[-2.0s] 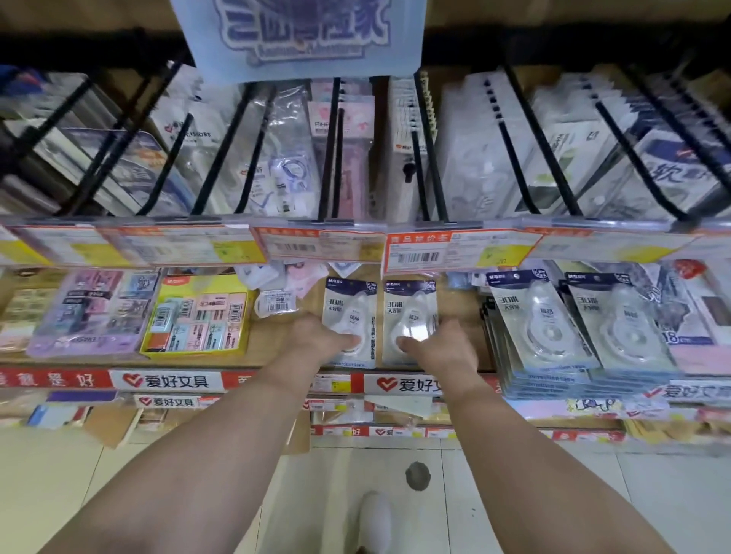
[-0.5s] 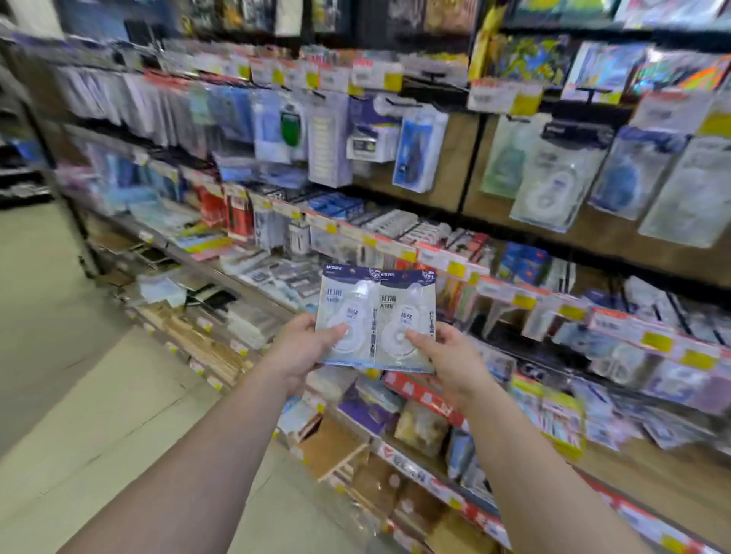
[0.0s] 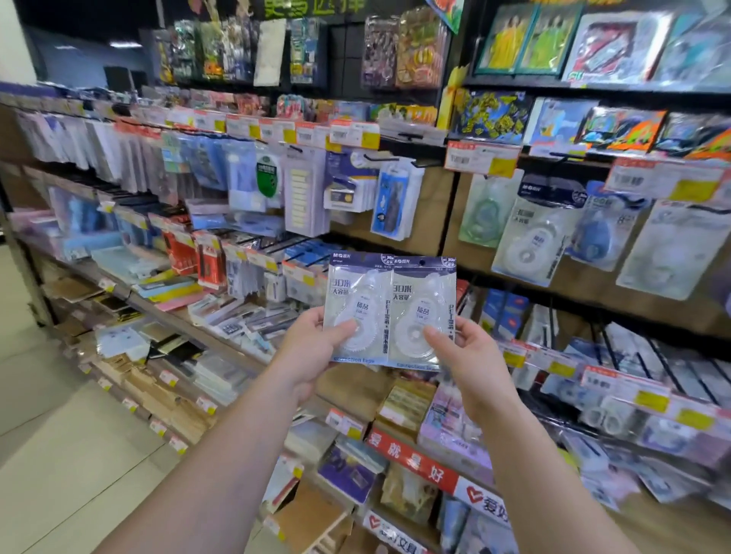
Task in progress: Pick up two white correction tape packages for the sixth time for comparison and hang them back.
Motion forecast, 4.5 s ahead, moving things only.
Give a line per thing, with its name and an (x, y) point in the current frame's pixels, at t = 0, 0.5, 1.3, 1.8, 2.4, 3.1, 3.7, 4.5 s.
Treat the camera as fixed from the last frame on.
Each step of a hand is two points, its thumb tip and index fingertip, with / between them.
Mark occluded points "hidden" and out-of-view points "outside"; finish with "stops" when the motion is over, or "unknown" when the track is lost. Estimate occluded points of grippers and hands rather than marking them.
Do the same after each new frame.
white correction tape package: (358, 308) (467, 238) (478, 231) (473, 234) (478, 235) (489, 233) (530, 224) (540, 223)
white correction tape package: (421, 313) (526, 250) (538, 236) (536, 234) (539, 235) (542, 235) hidden hidden
left hand: (357, 322)/(350, 312) (449, 264)/(443, 253) (463, 256)/(459, 249) (460, 261)/(460, 252) (466, 261)/(465, 252) (476, 260)/(472, 251) (524, 250)/(518, 238) (529, 254)/(504, 245)
right hand: (425, 327)/(427, 315) (528, 266)/(533, 257) (541, 252)/(546, 243) (535, 252)/(544, 243) (537, 251)/(547, 247) (541, 259)/(564, 259) (542, 253)/(544, 260) (544, 254)/(557, 261)

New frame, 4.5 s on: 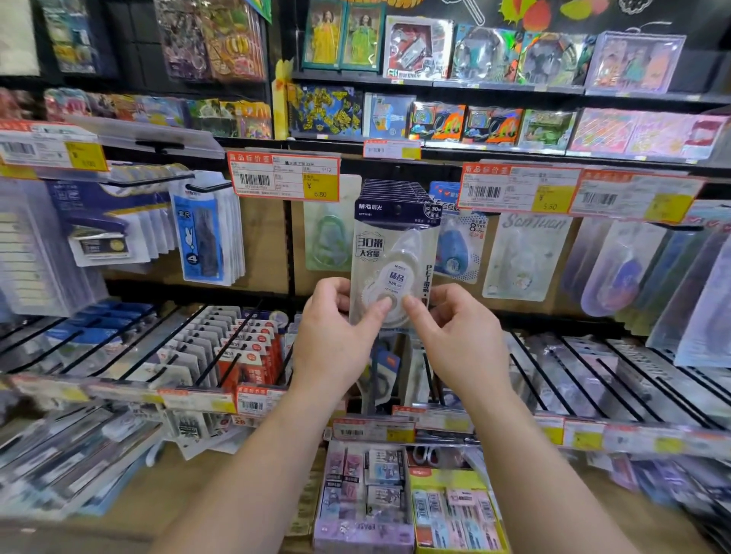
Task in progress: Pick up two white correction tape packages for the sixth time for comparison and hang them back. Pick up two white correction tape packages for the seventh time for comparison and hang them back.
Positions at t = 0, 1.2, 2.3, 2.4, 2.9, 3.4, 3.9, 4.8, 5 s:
left hand: (390, 296)/(358, 286) outside/(461, 493) outside outside outside/(717, 499) outside outside outside outside
right hand: (408, 292)/(424, 293) outside/(583, 524) outside outside outside outside outside outside outside

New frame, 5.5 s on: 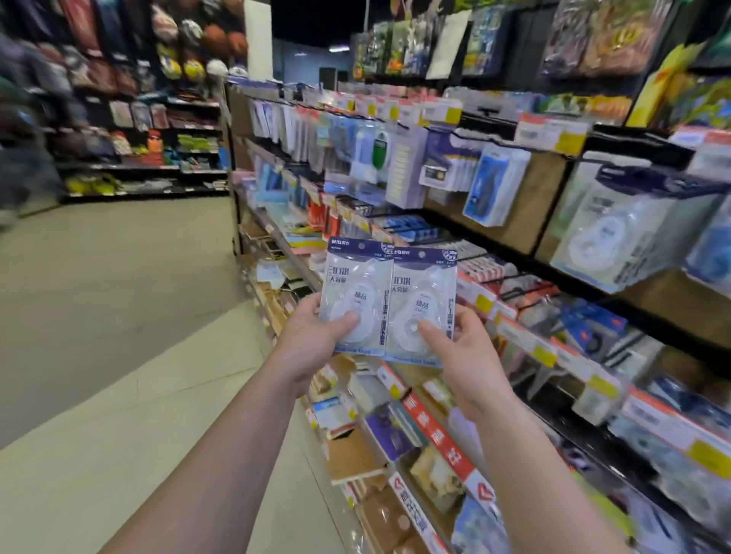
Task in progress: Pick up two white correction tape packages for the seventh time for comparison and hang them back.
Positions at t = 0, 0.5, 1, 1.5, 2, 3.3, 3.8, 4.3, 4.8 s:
white correction tape package: (355, 297) (390, 201) (428, 179) (430, 180) (439, 181) (448, 180) (450, 186) (449, 180) (468, 172)
white correction tape package: (421, 306) (443, 205) (472, 184) (476, 179) (486, 180) (538, 185) (540, 186) (500, 163) hidden
left hand: (356, 315)/(345, 296) (390, 215)/(380, 201) (429, 191)/(421, 189) (425, 194)/(431, 192) (434, 196)/(437, 191) (444, 196)/(446, 191) (445, 200)/(448, 196) (445, 196)/(449, 190) (464, 195)/(465, 181)
right hand: (418, 321)/(429, 307) (438, 216)/(449, 206) (465, 200)/(481, 190) (469, 194)/(490, 186) (474, 204)/(479, 222) (531, 206)/(545, 217) (530, 207)/(551, 221) (476, 199)/(478, 204) (463, 204)/(465, 209)

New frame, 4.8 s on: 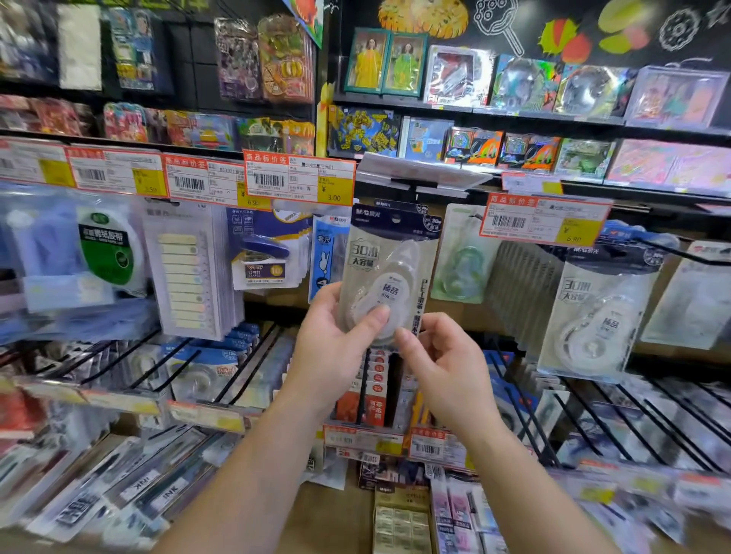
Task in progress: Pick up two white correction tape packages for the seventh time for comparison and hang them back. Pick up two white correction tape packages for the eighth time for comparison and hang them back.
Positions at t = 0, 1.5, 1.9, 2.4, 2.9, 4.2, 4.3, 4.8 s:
white correction tape package: (388, 276) (397, 249) stops
left hand: (384, 311)/(369, 286) (387, 283)/(367, 275) (386, 278)/(368, 267) (388, 299)/(364, 284) (421, 388)/(385, 358) outside outside outside
right hand: (395, 329)/(401, 335) (406, 283)/(416, 290) (406, 276)/(415, 279) (403, 290)/(421, 281) (435, 387)/(442, 351) outside outside outside

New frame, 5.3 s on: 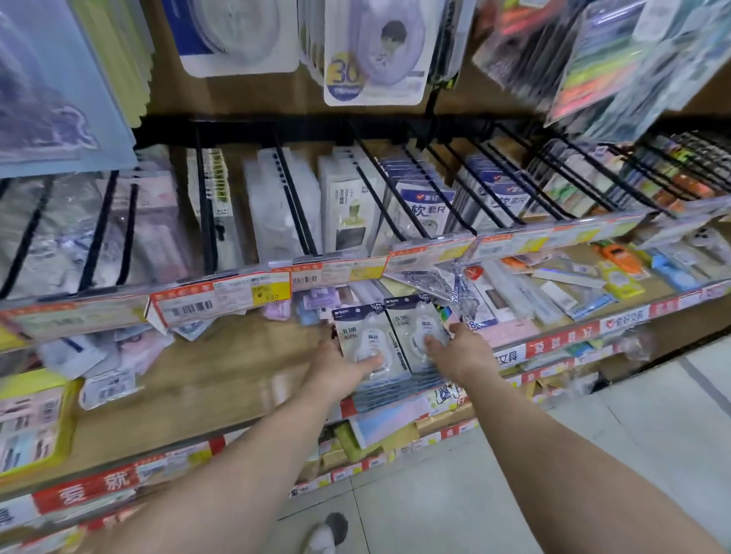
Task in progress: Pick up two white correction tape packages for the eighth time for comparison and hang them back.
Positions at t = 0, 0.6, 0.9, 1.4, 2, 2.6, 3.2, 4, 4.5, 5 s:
white correction tape package: (370, 344) (362, 353) (336, 395) outside hidden hidden hidden hidden hidden hidden
white correction tape package: (419, 331) (422, 340) (400, 365) (158, 499) hidden hidden hidden hidden hidden hidden
left hand: (386, 357)/(348, 344) (367, 368)/(337, 355) (349, 412)/(317, 392) outside unknown
right hand: (426, 332)/(451, 330) (422, 347)/(451, 333) (403, 390)/(422, 361) outside/(196, 486) unknown

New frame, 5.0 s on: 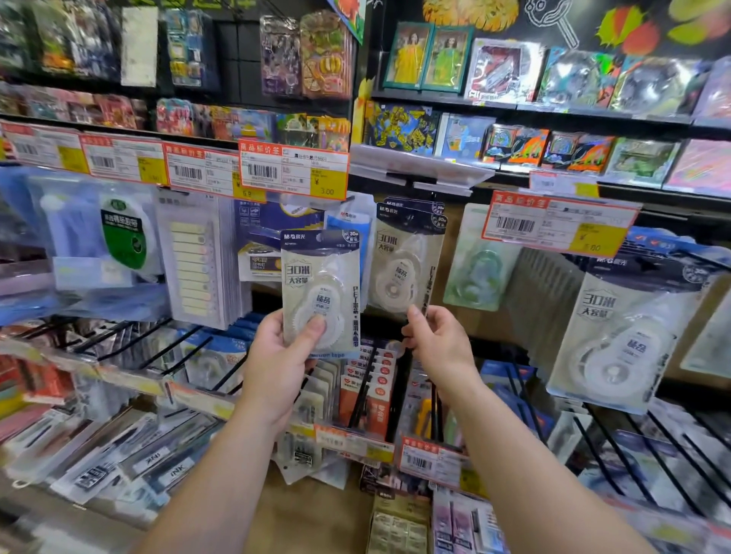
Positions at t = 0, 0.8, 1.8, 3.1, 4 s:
white correction tape package: (321, 294) (332, 290) (383, 283) (404, 256) (407, 249)
left hand: (323, 316)/(315, 305) (333, 315)/(323, 301) (380, 321)/(365, 301) (392, 294)/(363, 314) (398, 288)/(366, 295)
right hand: (412, 302)/(410, 315) (422, 286)/(423, 292) (394, 342)/(402, 338) (409, 297)/(429, 315) (411, 290)/(431, 302)

